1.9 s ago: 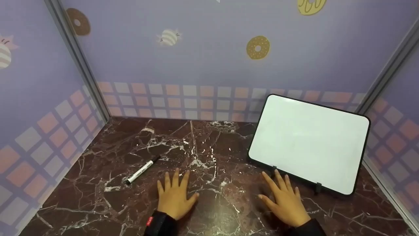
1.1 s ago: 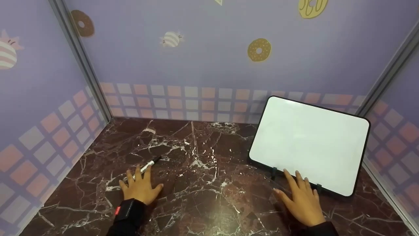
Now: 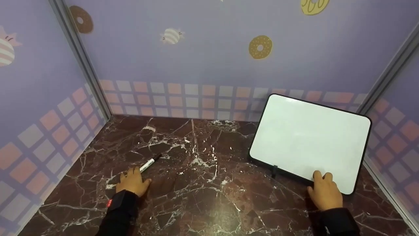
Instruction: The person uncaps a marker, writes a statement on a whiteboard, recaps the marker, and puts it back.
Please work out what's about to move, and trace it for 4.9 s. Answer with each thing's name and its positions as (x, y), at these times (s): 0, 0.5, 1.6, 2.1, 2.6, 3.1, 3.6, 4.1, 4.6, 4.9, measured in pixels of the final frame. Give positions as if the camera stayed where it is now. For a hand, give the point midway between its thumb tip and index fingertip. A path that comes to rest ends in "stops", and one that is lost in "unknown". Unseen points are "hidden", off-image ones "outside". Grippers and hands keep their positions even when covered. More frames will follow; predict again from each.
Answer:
white marker pen: (145, 167) (145, 170) (147, 171) (145, 168) (154, 170) (159, 176) (166, 180) (181, 185) (198, 181) (207, 182)
black marker cap: (157, 157) (156, 157) (157, 159) (155, 153) (166, 161) (176, 167) (183, 173) (199, 180) (215, 177) (223, 179)
black-framed whiteboard: (310, 143) (310, 143) (309, 143) (308, 143) (295, 142) (283, 142) (271, 143) (262, 144) (256, 146) (250, 148)
left hand: (142, 170) (141, 172) (138, 177) (140, 174) (151, 168) (160, 173) (165, 178) (179, 184) (195, 180) (203, 182)
right hand: (309, 181) (313, 180) (309, 182) (307, 183) (298, 183) (291, 182) (282, 183) (277, 186) (272, 189) (268, 191)

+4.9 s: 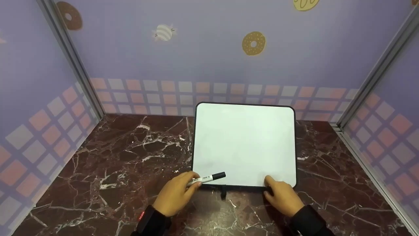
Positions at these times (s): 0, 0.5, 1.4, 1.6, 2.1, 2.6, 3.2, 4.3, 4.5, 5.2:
white marker pen: (202, 180) (210, 182) (213, 183) (216, 180) (224, 172) (234, 175) (236, 175) (235, 180) (234, 183) (229, 186)
black marker cap: (219, 176) (226, 178) (230, 179) (233, 176) (241, 165) (250, 168) (253, 166) (249, 164) (242, 166) (222, 175)
left hand: (199, 179) (207, 181) (211, 182) (213, 178) (220, 172) (229, 176) (232, 176) (221, 164) (219, 161) (228, 172)
right hand: (264, 187) (260, 189) (259, 192) (259, 193) (254, 182) (238, 173) (233, 173) (234, 174) (231, 177) (225, 185)

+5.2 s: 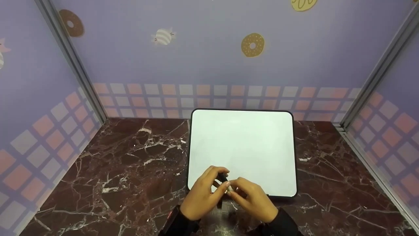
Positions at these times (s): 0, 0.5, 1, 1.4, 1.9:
black marker cap: (222, 178) (219, 179) (217, 184) (215, 189) hidden
left hand: (228, 174) (221, 175) (222, 181) (219, 190) unknown

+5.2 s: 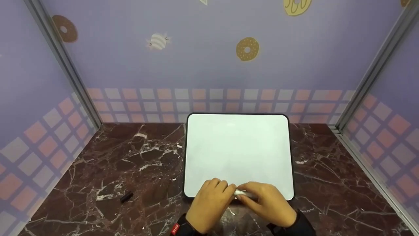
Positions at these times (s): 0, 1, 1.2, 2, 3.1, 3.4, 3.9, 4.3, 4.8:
white marker pen: (242, 193) (247, 190) (248, 189) (260, 192) (257, 190) (257, 190) (254, 191) (238, 194) (222, 172)
left hand: (231, 190) (235, 188) (236, 188) (245, 196) (182, 153) (182, 157) (182, 165) stops
right hand: (235, 191) (245, 180) (247, 178) (243, 191) (242, 188) (241, 188) (238, 189) (222, 191) (208, 171)

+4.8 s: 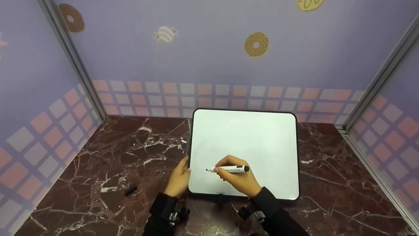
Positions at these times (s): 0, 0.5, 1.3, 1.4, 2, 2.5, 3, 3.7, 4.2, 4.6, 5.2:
white marker pen: (228, 169) (219, 157) (217, 149) (216, 149) (217, 156) (217, 164) (217, 156) (218, 157) (223, 157) (224, 157) (225, 152)
right hand: (214, 167) (206, 153) (205, 143) (205, 143) (205, 151) (205, 159) (206, 151) (207, 151) (211, 152) (212, 152) (213, 147)

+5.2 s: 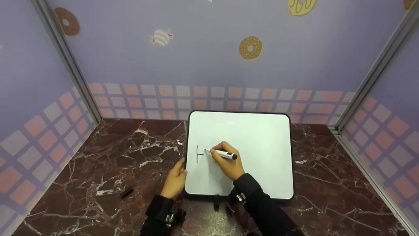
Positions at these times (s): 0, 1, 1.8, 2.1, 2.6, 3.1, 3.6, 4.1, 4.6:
right hand: (209, 148) (208, 151) (208, 157) (208, 158) (209, 156) (210, 154) stops

